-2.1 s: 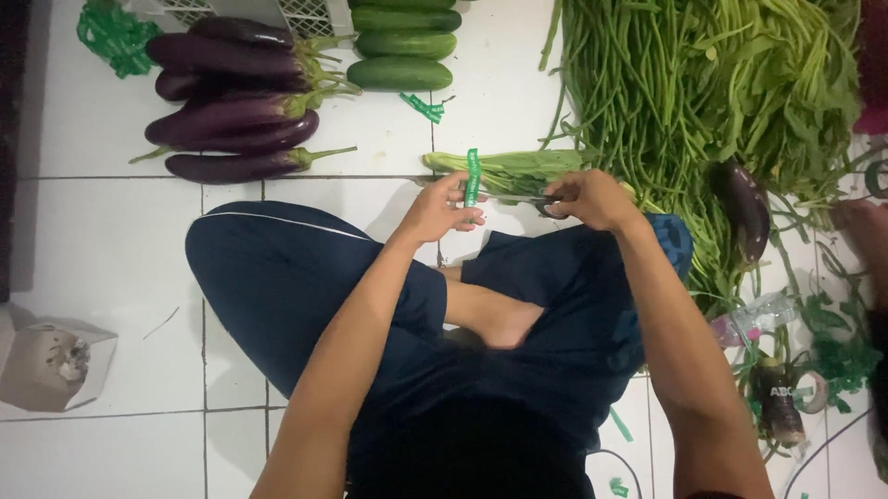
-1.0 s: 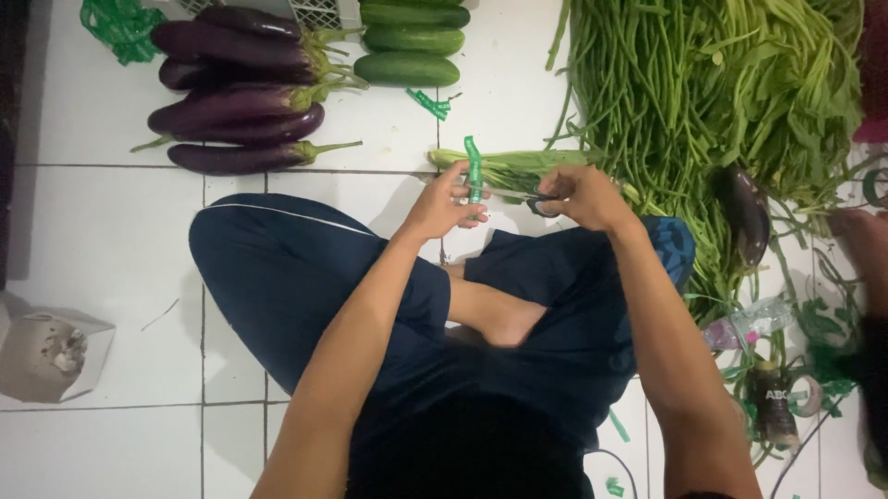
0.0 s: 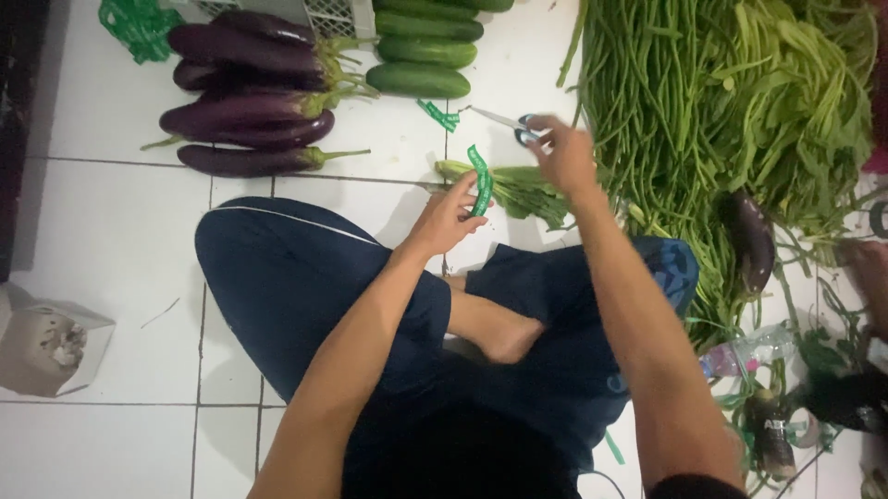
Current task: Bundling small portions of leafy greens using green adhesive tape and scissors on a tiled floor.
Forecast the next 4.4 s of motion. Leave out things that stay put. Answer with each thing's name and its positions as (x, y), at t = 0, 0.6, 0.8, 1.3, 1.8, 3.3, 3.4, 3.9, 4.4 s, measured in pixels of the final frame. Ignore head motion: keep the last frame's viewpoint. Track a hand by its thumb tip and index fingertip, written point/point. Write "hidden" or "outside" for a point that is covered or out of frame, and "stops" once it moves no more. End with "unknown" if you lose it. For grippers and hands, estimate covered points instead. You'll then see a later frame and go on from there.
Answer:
green tape roll: (481, 195) (475, 191) (475, 192) (489, 212) (466, 195) (347, 133) stops
strip of green tape: (476, 159) (462, 153) (459, 153) (490, 178) hidden hidden hidden (480, 178) (461, 167)
bundle of leafy greens: (522, 189) (522, 189) (522, 189) (522, 189) (522, 189) (522, 189) (522, 189) (507, 176) (517, 175)
left hand: (482, 222)/(473, 174) (474, 216)/(467, 166) (475, 216)/(464, 167) (491, 240)/(485, 189) (468, 224)/(457, 157) (387, 154)/(376, 139) (417, 171)/(416, 153) (441, 168)/(448, 159) (441, 170)/(441, 165)
right hand: (532, 143)/(532, 124) (481, 209)/(485, 183) (481, 212)/(484, 186) (494, 176)/(511, 135) (527, 132)/(547, 103) (549, 185)/(564, 165) (530, 187)/(543, 164) (488, 180)/(493, 155) (473, 167)/(478, 147)

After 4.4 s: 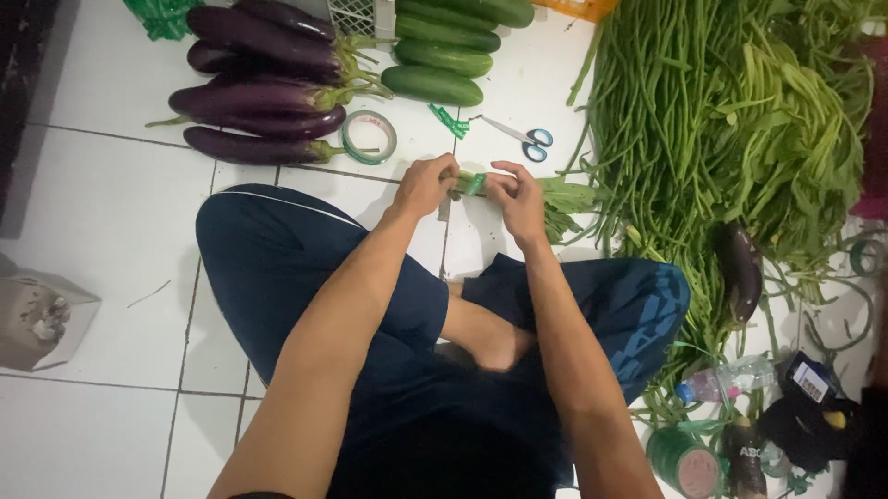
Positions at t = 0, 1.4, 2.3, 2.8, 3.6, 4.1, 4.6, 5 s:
left hand: (453, 183)/(454, 178) (456, 193)/(455, 177) (457, 190)/(454, 176) (459, 187)/(455, 180) (462, 189)/(461, 178) (464, 191)/(462, 183) (462, 192)/(464, 186) (461, 188)/(459, 197)

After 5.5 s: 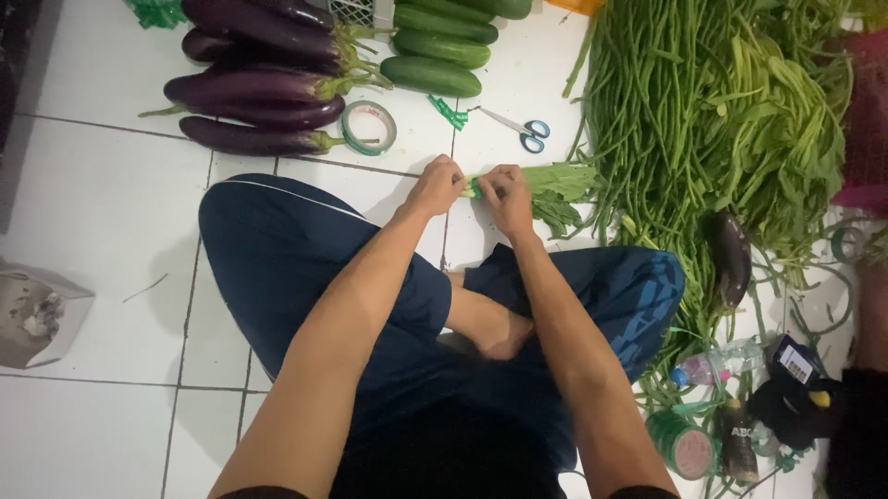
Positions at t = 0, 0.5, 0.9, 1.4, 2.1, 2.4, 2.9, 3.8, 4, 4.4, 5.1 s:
strip of green tape: (476, 187) (474, 188) (476, 191) (474, 188) (434, 12) outside outside outside outside outside outside
bundle of leafy greens: (536, 190) (535, 189) (534, 191) (527, 188) (448, 106) (403, 84) outside outside outside outside outside
left hand: (462, 180)/(459, 182) (460, 179)/(459, 179) (459, 177)/(458, 178) (429, 164)/(440, 155) (456, 176)/(460, 123) (431, 100)/(414, 90) outside outside outside outside outside
right hand: (478, 181)/(481, 184) (468, 192)/(472, 183) (472, 207)/(480, 165) (496, 191)/(487, 176) (440, 78)/(456, 67) (429, 48)/(406, 33) (481, 145)/(478, 138) (472, 162)/(471, 156) stops

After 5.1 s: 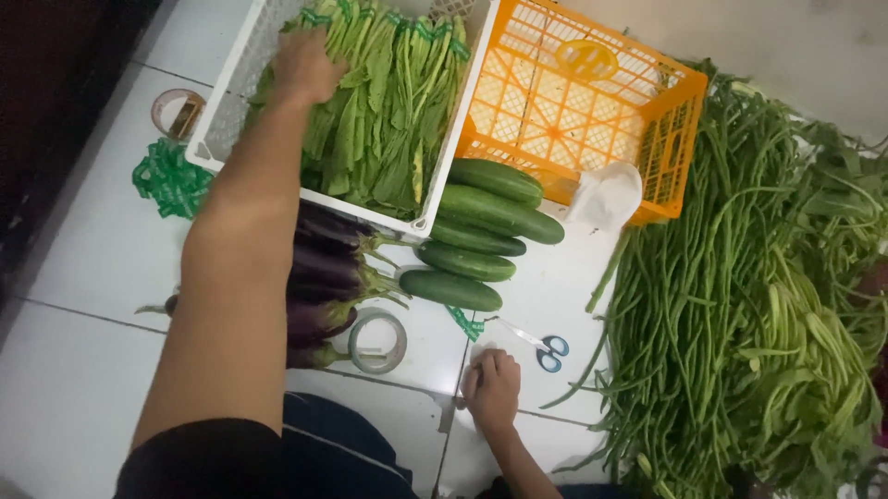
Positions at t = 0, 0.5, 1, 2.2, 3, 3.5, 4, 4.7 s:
pale-stemmed leafy greens: hidden hidden hidden hidden hidden (872, 364) outside (721, 304)
left hand: (342, 61)/(317, 25) (334, 84)/(313, 49) (272, 450)/(255, 423) (272, 480)/(227, 464) (217, 422)/(188, 418) (225, 413)/(201, 418) (222, 406)/(204, 405) (174, 363)/(154, 360)
right hand: (475, 369)/(475, 365) (472, 366)/(473, 362) (466, 353)/(465, 349) outside (802, 347)/(833, 321) (866, 362)/outside outside (808, 303)/(847, 299)

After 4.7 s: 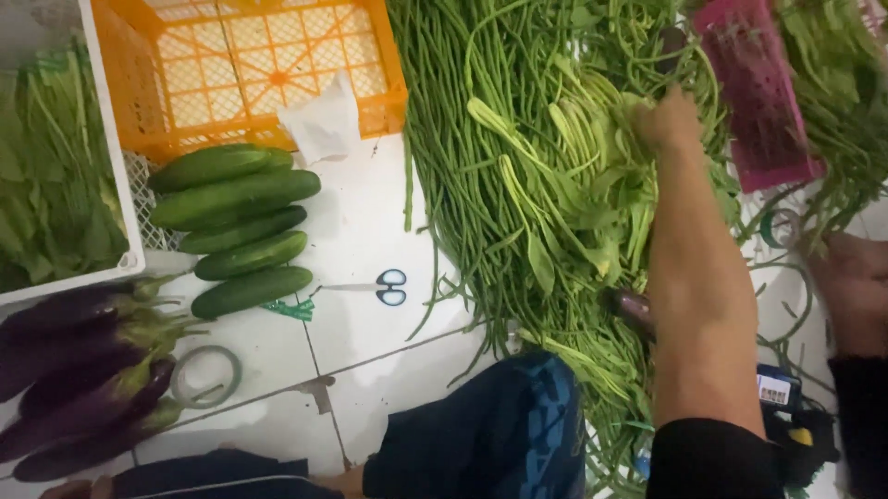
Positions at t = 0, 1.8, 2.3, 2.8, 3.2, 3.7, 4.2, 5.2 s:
handful of long leafy greens: (673, 104) (778, 142) (823, 177) (842, 104) stops
small leafy green stalk: hidden hidden hidden (602, 145) (608, 158) (549, 382) outside outside
leafy green stalk: hidden hidden hidden (617, 146) (624, 159) (567, 356) outside (566, 419)
left hand: (77, 461)/(55, 467) (114, 479)/(101, 478) (107, 486)/(95, 487) (116, 475)/(103, 478) (118, 473)/(105, 477) (167, 471)/(156, 441) (348, 487)/(332, 414) outside/(224, 475)
right hand: (638, 110)/(676, 85) outside (851, 108)/outside (570, 157)/(591, 134) (593, 157)/(616, 143) (581, 381)/(635, 351) (400, 436)/(395, 418) (665, 411)/(652, 388)

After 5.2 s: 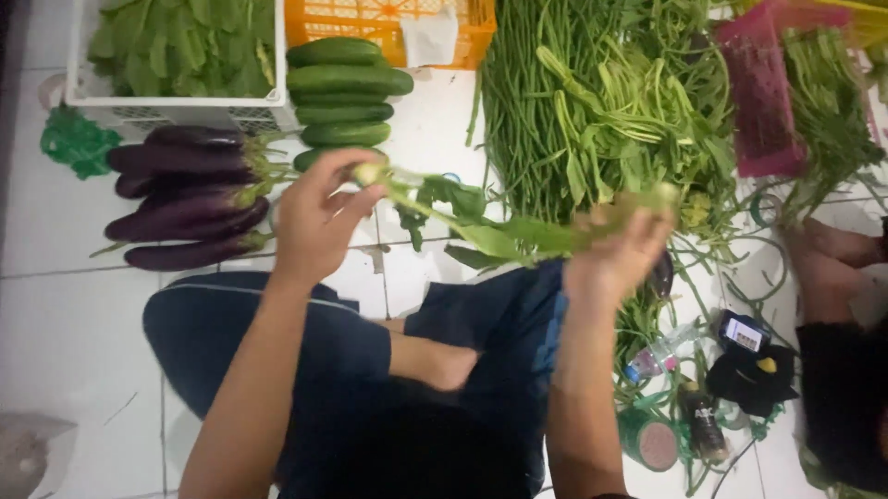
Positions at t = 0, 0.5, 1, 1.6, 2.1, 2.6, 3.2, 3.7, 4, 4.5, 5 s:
pale-stemmed leafy greens: (580, 93) (580, 93) (580, 93) (580, 93) (580, 93) (573, 100) (718, 49) (753, 81) (575, 137) (551, 142) (561, 120)
small leafy green stalk: (430, 208) (318, 269) (320, 258) (327, 259) (322, 256) (320, 267) (325, 255) (317, 254) (314, 254) (307, 258) (331, 254)
leafy green stalk: (590, 229) (760, 172) hidden hidden hidden hidden hidden hidden hidden hidden hidden
left hand: (382, 190)/(375, 160) (276, 281)/(267, 257) (272, 271)/(261, 249) (279, 269)/(268, 251) (272, 265)/(262, 246) (268, 276)/(261, 259) (277, 264)/(270, 243) (267, 260)/(257, 240) (263, 261)/(250, 240) (263, 266)/(251, 244) (288, 260)/(278, 240)
right hand: (666, 204)/(658, 197) (789, 98)/(807, 100) (570, 94)/(582, 89) (619, 116)/(617, 109) (648, 90)/(653, 80) (558, 83)/(562, 78) (764, 15)/outside (733, 57)/(756, 42) (554, 114)/(565, 99) (526, 131)/(540, 119) (564, 104)/(575, 88)

